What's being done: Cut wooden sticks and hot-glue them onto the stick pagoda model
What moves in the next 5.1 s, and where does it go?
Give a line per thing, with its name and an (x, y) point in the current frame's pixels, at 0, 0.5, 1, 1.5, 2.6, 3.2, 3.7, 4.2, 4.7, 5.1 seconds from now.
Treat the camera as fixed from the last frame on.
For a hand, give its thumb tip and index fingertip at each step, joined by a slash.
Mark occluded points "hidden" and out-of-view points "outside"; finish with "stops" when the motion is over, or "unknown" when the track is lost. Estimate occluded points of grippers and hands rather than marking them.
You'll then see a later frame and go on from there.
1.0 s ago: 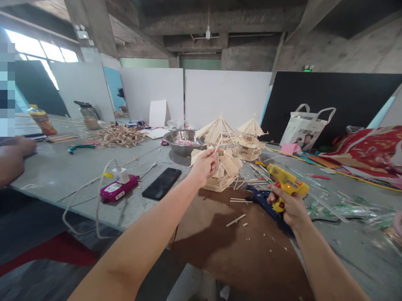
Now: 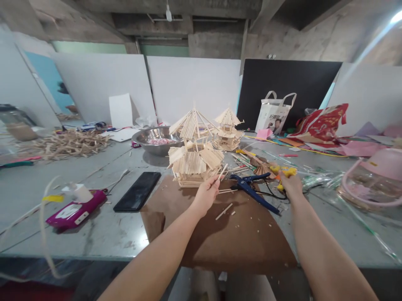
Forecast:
yellow hot glue gun: (283, 173) (279, 173) (279, 180) stops
blue cutting pliers: (249, 185) (249, 185) (246, 186) (262, 157) (253, 169) (237, 184) (236, 186) stops
thin wooden stick: (222, 171) (216, 169) (217, 170) hidden (221, 168) (229, 181) stops
right hand: (278, 170)/(278, 177) (272, 175)/(279, 180) (252, 198)/(256, 196) (259, 172)/(261, 167) (245, 184)/(244, 178) (246, 196)/(235, 179) (245, 197)/(234, 181) stops

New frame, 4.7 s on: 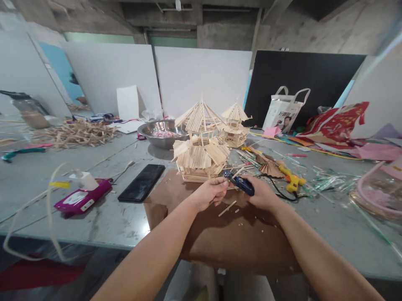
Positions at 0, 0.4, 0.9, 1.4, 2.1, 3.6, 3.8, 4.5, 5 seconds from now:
left hand: (230, 184)/(231, 189) (230, 182)/(231, 188) (228, 181)/(230, 185) (230, 182)/(230, 190) (228, 180)/(232, 185) (230, 184)/(227, 193) (229, 187)/(226, 196) (228, 182)/(229, 188) (230, 187)/(226, 196)
right hand: (248, 195)/(238, 180) (248, 195)/(238, 181) (245, 195)/(237, 180) (243, 196)/(237, 180) (242, 195)/(237, 182) (242, 197)/(235, 181) (242, 198)/(235, 184) (244, 196)/(237, 181) (240, 197)/(235, 182)

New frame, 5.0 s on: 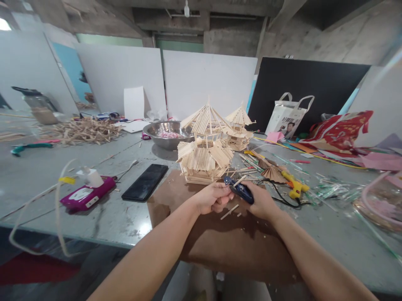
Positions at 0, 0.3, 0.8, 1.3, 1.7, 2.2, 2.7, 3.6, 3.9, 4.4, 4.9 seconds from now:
left hand: (233, 190)/(230, 198) (232, 187)/(230, 197) (233, 185)/(236, 190) (233, 189)/(230, 198) (233, 187)/(231, 196) (234, 184)/(236, 191) (233, 187)/(232, 196) (235, 184)/(236, 192) (233, 187)/(232, 195) (233, 184)/(234, 192) (232, 184)/(236, 188)

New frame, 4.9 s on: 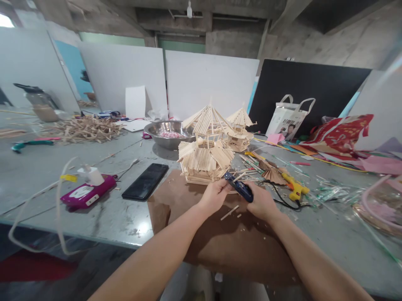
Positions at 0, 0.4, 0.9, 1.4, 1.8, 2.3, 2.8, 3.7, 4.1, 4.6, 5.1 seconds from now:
thin wooden stick: (237, 178) (238, 181) (238, 182) (236, 178) (238, 180) (232, 176) (238, 189) (235, 193) (234, 193) (234, 193) (240, 186)
left hand: (233, 185)/(237, 189) (235, 186)/(233, 195) (234, 187)/(232, 195) (234, 184)/(238, 189) (234, 185)/(232, 194) (231, 180)/(232, 189) (232, 192)/(234, 195) (233, 194)/(230, 198) (232, 195)/(228, 199) (231, 195)/(228, 199) (229, 189)/(226, 193)
right hand: (245, 200)/(240, 186) (244, 200)/(239, 184) (243, 201)/(239, 187) (244, 198)/(239, 181) (247, 200)/(238, 179) (245, 194)/(249, 177) (242, 189)/(238, 182) (238, 194)/(237, 197) (239, 194)/(239, 197) (238, 194)/(240, 199) (242, 188)/(238, 190)

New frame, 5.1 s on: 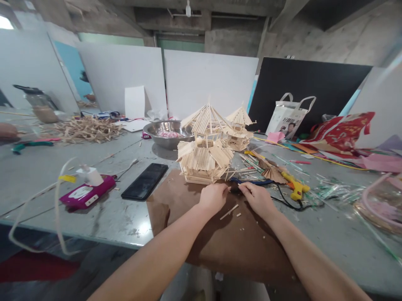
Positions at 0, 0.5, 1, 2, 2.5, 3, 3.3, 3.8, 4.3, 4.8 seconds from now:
thin wooden stick: (239, 186) (236, 187) (233, 195) (236, 199) (237, 199) (237, 199) (236, 199) (234, 194) (234, 187) (233, 183)
wooden stick offcut: (229, 188) (226, 192) hidden hidden hidden hidden hidden hidden (229, 201) (229, 201)
left hand: (228, 189)/(226, 193) (224, 193)/(228, 191) (228, 198)/(233, 196) (233, 206)/(233, 201) (233, 206)/(233, 202) (233, 208)/(231, 203) (233, 206)/(231, 202) (233, 195)/(232, 196) (234, 188)/(233, 191) (234, 184)/(232, 190)
right hand: (241, 187)/(238, 190) (239, 192)/(237, 191) (236, 195)/(235, 198) (239, 196)/(239, 193) (215, 170)/(215, 162) (200, 156)/(202, 149) (200, 156)/(203, 148) (223, 170)/(221, 165) (238, 185)/(233, 187) (234, 188)/(231, 176)

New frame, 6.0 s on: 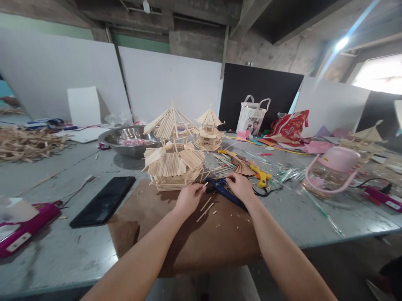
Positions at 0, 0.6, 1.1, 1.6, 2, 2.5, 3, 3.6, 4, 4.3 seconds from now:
blue cutting pliers: (222, 186) (222, 186) (221, 186) (216, 184) (219, 173) (222, 167) (225, 169) (230, 172) (216, 178) (211, 182)
thin wooden stick: (205, 185) (202, 184) (203, 184) (203, 185) (203, 182) (203, 183) (207, 184) (204, 183) (202, 181) (197, 180)
right hand: (228, 178)/(227, 179) (236, 177)/(234, 176) (230, 182)/(227, 176) (228, 183)/(230, 182) (231, 177)/(233, 176) (222, 180)/(222, 180) (224, 183)/(210, 178) (221, 184)/(222, 175) (221, 191)/(218, 176) (218, 195)/(215, 178)

